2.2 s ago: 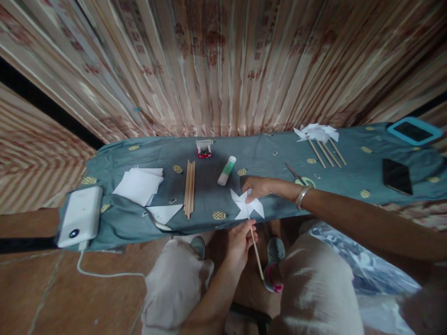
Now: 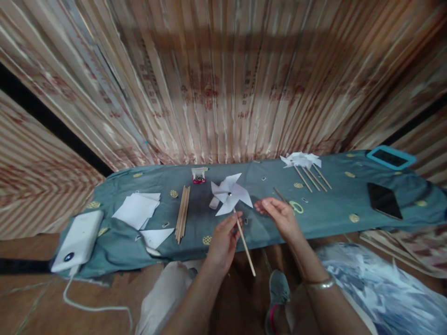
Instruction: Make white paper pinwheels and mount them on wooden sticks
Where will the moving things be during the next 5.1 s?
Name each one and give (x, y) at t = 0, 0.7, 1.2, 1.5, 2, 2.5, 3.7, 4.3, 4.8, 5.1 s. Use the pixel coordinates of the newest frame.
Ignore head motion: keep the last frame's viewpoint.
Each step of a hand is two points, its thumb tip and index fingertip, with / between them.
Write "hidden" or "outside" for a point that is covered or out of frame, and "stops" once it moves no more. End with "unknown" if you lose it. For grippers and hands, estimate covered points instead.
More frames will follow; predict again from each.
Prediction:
white paper pinwheel on a wooden stick: (231, 197) (251, 179) (273, 200) (269, 198) (263, 189) (261, 190) (260, 192) (261, 192) (263, 195) (264, 195)
left hand: (240, 213)/(241, 214) (258, 203)/(255, 202) (270, 228)/(266, 224) (267, 225)/(263, 221) (262, 217)/(259, 213) (260, 218)/(258, 215) (261, 219)/(258, 216) (261, 219)/(257, 216) (262, 223)/(259, 220) (263, 223)/(260, 220)
right hand: (262, 201)/(257, 206) (250, 219)/(253, 224) (288, 188)/(283, 189) (284, 191)/(285, 194) (273, 199)/(272, 200) (283, 193)/(279, 205) (275, 201)/(274, 204) (264, 205)/(265, 211) (290, 191)/(287, 197) (280, 194)/(280, 197)

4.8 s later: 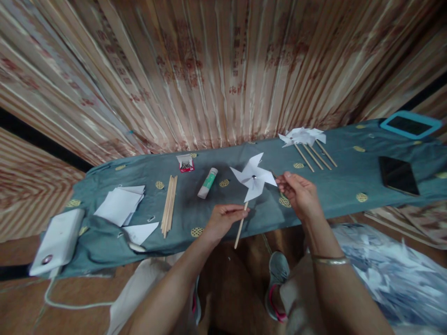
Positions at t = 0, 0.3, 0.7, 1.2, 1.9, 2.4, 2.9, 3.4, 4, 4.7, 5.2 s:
white paper pinwheel on a wooden stick: (253, 181) (254, 181) (250, 177) (247, 177) (245, 175) (260, 182) (259, 174) (260, 173) (257, 173) (269, 182) (266, 181)
left hand: (251, 213)/(249, 209) (253, 213)/(250, 209) (249, 210)/(246, 206) (247, 209)/(245, 205) (246, 207)/(244, 204) (255, 216)/(253, 212) (258, 205)/(255, 203) (259, 204)/(256, 202) (256, 203)/(254, 201) (261, 212)/(259, 210) (260, 211)/(257, 208)
right hand: (284, 174)/(281, 180) (272, 178)/(272, 181) (265, 185)/(266, 188) (255, 191)/(256, 193) (274, 187)/(273, 195) (278, 181)/(277, 182) (274, 184)/(272, 186) (270, 186)/(267, 189) (292, 181)/(287, 189) (287, 181)/(284, 185) (281, 185)/(279, 187)

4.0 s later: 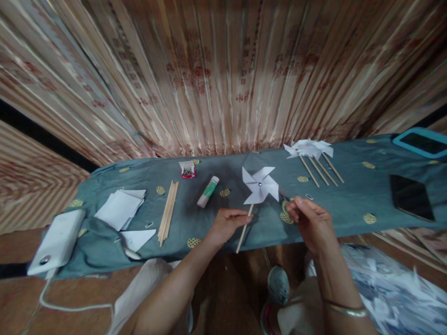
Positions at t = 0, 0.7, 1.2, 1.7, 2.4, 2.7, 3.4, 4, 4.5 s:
white paper pinwheel on a wooden stick: (259, 187) (273, 196) (269, 194) (267, 193) (275, 200) (273, 197) stops
left hand: (256, 219)/(253, 216) (260, 229)/(259, 226) (259, 228)/(257, 223) (260, 226)/(258, 222) (262, 232)/(259, 229) (261, 230)/(258, 226) (260, 227)/(258, 224) (263, 228)/(259, 224) (263, 231)/(260, 225)
right hand: (294, 200)/(290, 207) (289, 199)/(287, 202) (283, 203)/(281, 203) (274, 206)/(272, 208) (289, 195)/(284, 192) (286, 196)/(283, 194) (282, 201)/(279, 198) (273, 205)/(273, 200) (269, 209)/(270, 201)

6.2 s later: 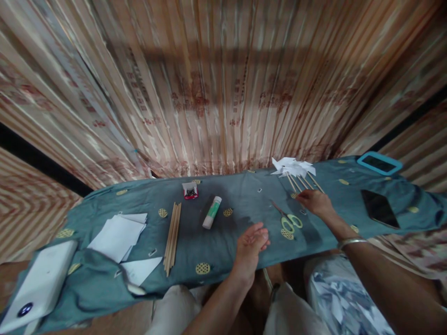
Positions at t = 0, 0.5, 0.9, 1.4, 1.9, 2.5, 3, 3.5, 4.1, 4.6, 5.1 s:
white square paper sheet: (115, 238) (115, 238) (115, 238) (115, 238) (115, 238) (115, 238) (116, 237) (114, 235) (114, 235) (122, 238) (221, 245)
left hand: (270, 232)/(264, 225) (277, 237)/(270, 229) (282, 242)/(275, 236) unknown
right hand: (296, 198)/(298, 200) (292, 196)/(297, 196) (286, 194)/(288, 191) (239, 221)/(240, 211) (239, 221)/(240, 211) (239, 221)/(242, 212) (239, 221)/(242, 211) (239, 221)/(241, 211) (239, 221)/(241, 211) (239, 221)/(241, 211) (261, 222)/(258, 209)

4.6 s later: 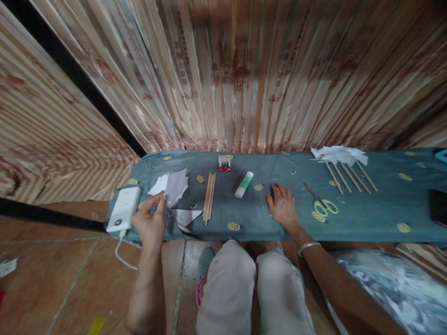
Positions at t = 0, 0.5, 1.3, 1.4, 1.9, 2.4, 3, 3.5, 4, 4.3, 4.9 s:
white square paper sheet: (175, 187) (260, 204) (283, 214) (283, 213) (279, 207) stops
left hand: (166, 197)/(164, 195) (247, 214)/(240, 214) (273, 231)/(274, 219) (271, 226)/(277, 217) (268, 213)/(269, 214) (266, 213)/(267, 208) (266, 211)/(265, 207) (265, 210)/(265, 206) (283, 231)/(281, 213) (283, 235)/(280, 213) (264, 236)/(265, 216)
right hand: (268, 195)/(271, 187) (295, 196)/(292, 184) (295, 224)/(286, 222) (294, 224)/(287, 223) (290, 212)/(288, 214) (288, 209)/(288, 214) (284, 206)/(288, 213) (283, 206)/(288, 212) (284, 206)/(287, 212) (284, 211)/(289, 205) (298, 212)/(297, 209)

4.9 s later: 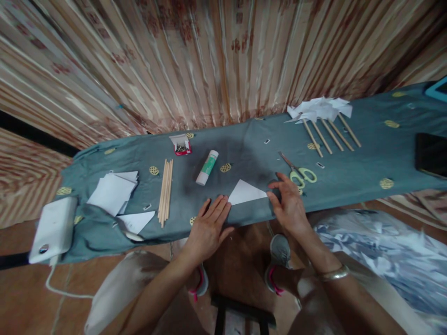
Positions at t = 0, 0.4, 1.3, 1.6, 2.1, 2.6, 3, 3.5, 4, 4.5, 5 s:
white square paper sheet: (244, 194) (244, 193) (245, 198) (246, 210) (240, 203) stops
left hand: (232, 227)/(232, 204) (229, 224)/(229, 205) (242, 212)/(242, 209) (240, 222)/(243, 218) (231, 210)/(233, 202) (247, 236)/(250, 213) unknown
right hand: (269, 192)/(269, 188) (260, 197)/(260, 190) (268, 217)/(251, 205) (260, 217)/(253, 214) (253, 203)/(257, 207) (252, 201)/(258, 208) (252, 201)/(259, 208) (251, 199)/(258, 207) (252, 199)/(258, 206) (250, 204)/(257, 204) (263, 204)/(266, 204)

